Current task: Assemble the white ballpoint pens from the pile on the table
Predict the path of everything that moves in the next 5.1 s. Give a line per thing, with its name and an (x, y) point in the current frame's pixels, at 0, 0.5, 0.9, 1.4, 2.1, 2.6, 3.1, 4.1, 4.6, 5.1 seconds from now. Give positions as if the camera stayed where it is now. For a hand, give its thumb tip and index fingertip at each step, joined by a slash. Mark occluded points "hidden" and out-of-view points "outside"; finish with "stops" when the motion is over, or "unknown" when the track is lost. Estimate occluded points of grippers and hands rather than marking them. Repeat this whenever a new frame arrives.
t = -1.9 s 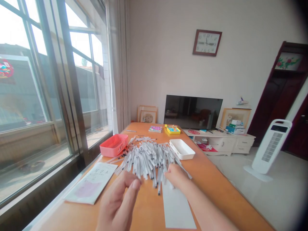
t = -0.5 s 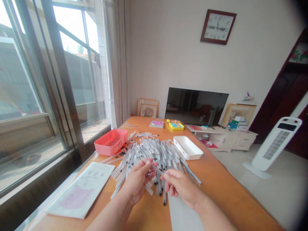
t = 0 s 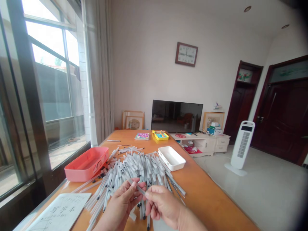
translucent white ballpoint pen: (141, 191) (142, 194) (141, 196) (138, 196) (137, 197) (128, 196) (134, 194) stops
left hand: (136, 183)/(139, 180) (137, 184)/(138, 179) (136, 184)/(137, 179) (134, 183)/(134, 184) (133, 183)/(133, 185) (120, 177)/(120, 179) (124, 179)/(123, 180) (126, 179)/(129, 177) (126, 179)/(124, 186) (127, 182)/(121, 193)
right hand: (146, 191)/(145, 200) (144, 193)/(142, 202) (144, 195)/(139, 204) (142, 196)/(139, 207) (139, 198)/(137, 211) (135, 205)/(135, 216) (147, 200)/(144, 202) (143, 198)/(141, 209) (147, 198)/(147, 204) (147, 197)/(148, 204)

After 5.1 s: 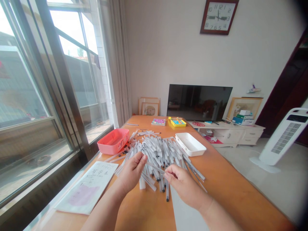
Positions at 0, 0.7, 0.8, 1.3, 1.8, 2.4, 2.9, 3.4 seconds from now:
left hand: (148, 158)/(143, 166) (148, 157)/(147, 162) (148, 158)/(146, 165) (148, 156)/(146, 167) (150, 158)/(147, 166) (149, 163)/(146, 170) (146, 163)/(142, 175) (149, 161)/(150, 166)
right hand: (167, 173)/(168, 180) (169, 172)/(169, 177) (169, 172)/(169, 177) (170, 172)/(169, 176) (169, 173)/(165, 174) (169, 174)/(165, 174) (169, 175)/(166, 176) (171, 172)/(168, 173)

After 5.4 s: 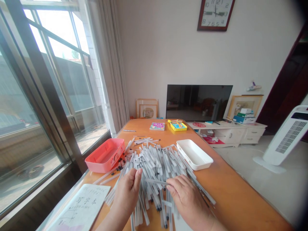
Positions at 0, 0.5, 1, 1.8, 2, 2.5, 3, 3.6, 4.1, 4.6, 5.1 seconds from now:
translucent white ballpoint pen: (156, 182) (161, 179) (161, 173) (167, 177) (176, 172) (178, 162) hidden hidden hidden hidden hidden
thin black ink refill: hidden hidden hidden hidden (158, 178) (154, 172) (154, 173) (160, 171) hidden hidden hidden
right hand: (172, 186)/(168, 185) (175, 184)/(170, 181) (178, 177)/(177, 170) (184, 171)/(182, 171) (193, 167)/(192, 168) (183, 171)/(182, 168) (181, 179)/(185, 183) (185, 175)/(188, 182) (180, 175)/(182, 182) (174, 179)/(176, 183) (174, 178)/(175, 182)

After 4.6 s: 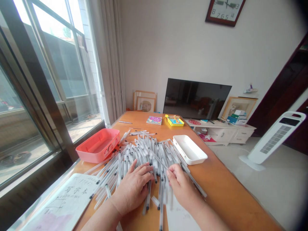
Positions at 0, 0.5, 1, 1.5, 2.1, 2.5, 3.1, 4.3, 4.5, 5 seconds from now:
translucent white ballpoint pen: (160, 162) (160, 162) (155, 166) (153, 173) (153, 178) (154, 184) (158, 173) (160, 179) stops
left hand: (143, 187)/(156, 183) (133, 177)/(149, 169) (148, 168)/(150, 162) (150, 168)/(153, 168) (147, 167)/(150, 171) (141, 164)/(143, 170) (152, 179)/(157, 174) (151, 182)/(156, 177) (151, 182)/(156, 178) (152, 182)/(155, 180)
right hand: (169, 172)/(170, 176) (169, 171)/(169, 175) (167, 175)/(166, 181) (162, 180)/(159, 194) (158, 187)/(164, 201) (158, 188)/(162, 196) (174, 171)/(171, 181) (169, 175)/(172, 190) stops

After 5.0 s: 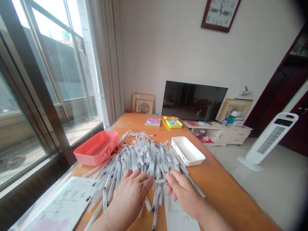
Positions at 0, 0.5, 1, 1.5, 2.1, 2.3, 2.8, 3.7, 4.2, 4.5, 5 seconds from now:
translucent white ballpoint pen: (159, 182) (159, 182) (159, 182) (159, 181) (158, 183) (157, 181) (155, 182) (135, 170) hidden hidden hidden
left hand: (151, 184)/(154, 182) (151, 184)/(154, 181) (150, 185)/(154, 181) (150, 184)/(153, 184) (149, 187)/(155, 186) (148, 184)/(149, 192) (148, 183)/(149, 186) (135, 173)/(134, 175) (140, 184)/(140, 184) (145, 185)/(146, 188) (150, 193)/(153, 198)
right hand: (169, 176)/(170, 190) (168, 176)/(170, 191) (169, 175)/(170, 189) (169, 176)/(168, 189) (167, 179)/(165, 183) (169, 176)/(166, 179) (165, 183)/(161, 184) (182, 169)/(182, 175) (172, 181)/(171, 185) (166, 179)/(165, 182) (166, 175)/(169, 180)

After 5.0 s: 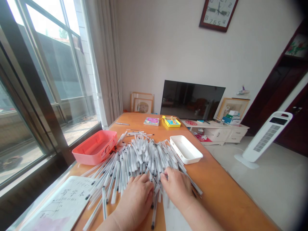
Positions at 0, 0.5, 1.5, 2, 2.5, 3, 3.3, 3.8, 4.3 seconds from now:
translucent white ballpoint pen: hidden (169, 160) (152, 179) (150, 178) (154, 175) (156, 180) (151, 173) stops
left hand: (149, 191)/(151, 195) (148, 181)/(152, 183) (146, 170)/(151, 170) (144, 168)/(147, 172) (143, 167)/(144, 168) (153, 175)/(156, 176) (141, 167)/(141, 166) stops
right hand: (165, 173)/(167, 177) (181, 165)/(181, 169) (160, 180)/(155, 197) (155, 185)/(158, 193) (160, 182)/(160, 187) (157, 183)/(156, 183) (168, 170)/(163, 182) (165, 172)/(161, 185) (163, 173)/(161, 185)

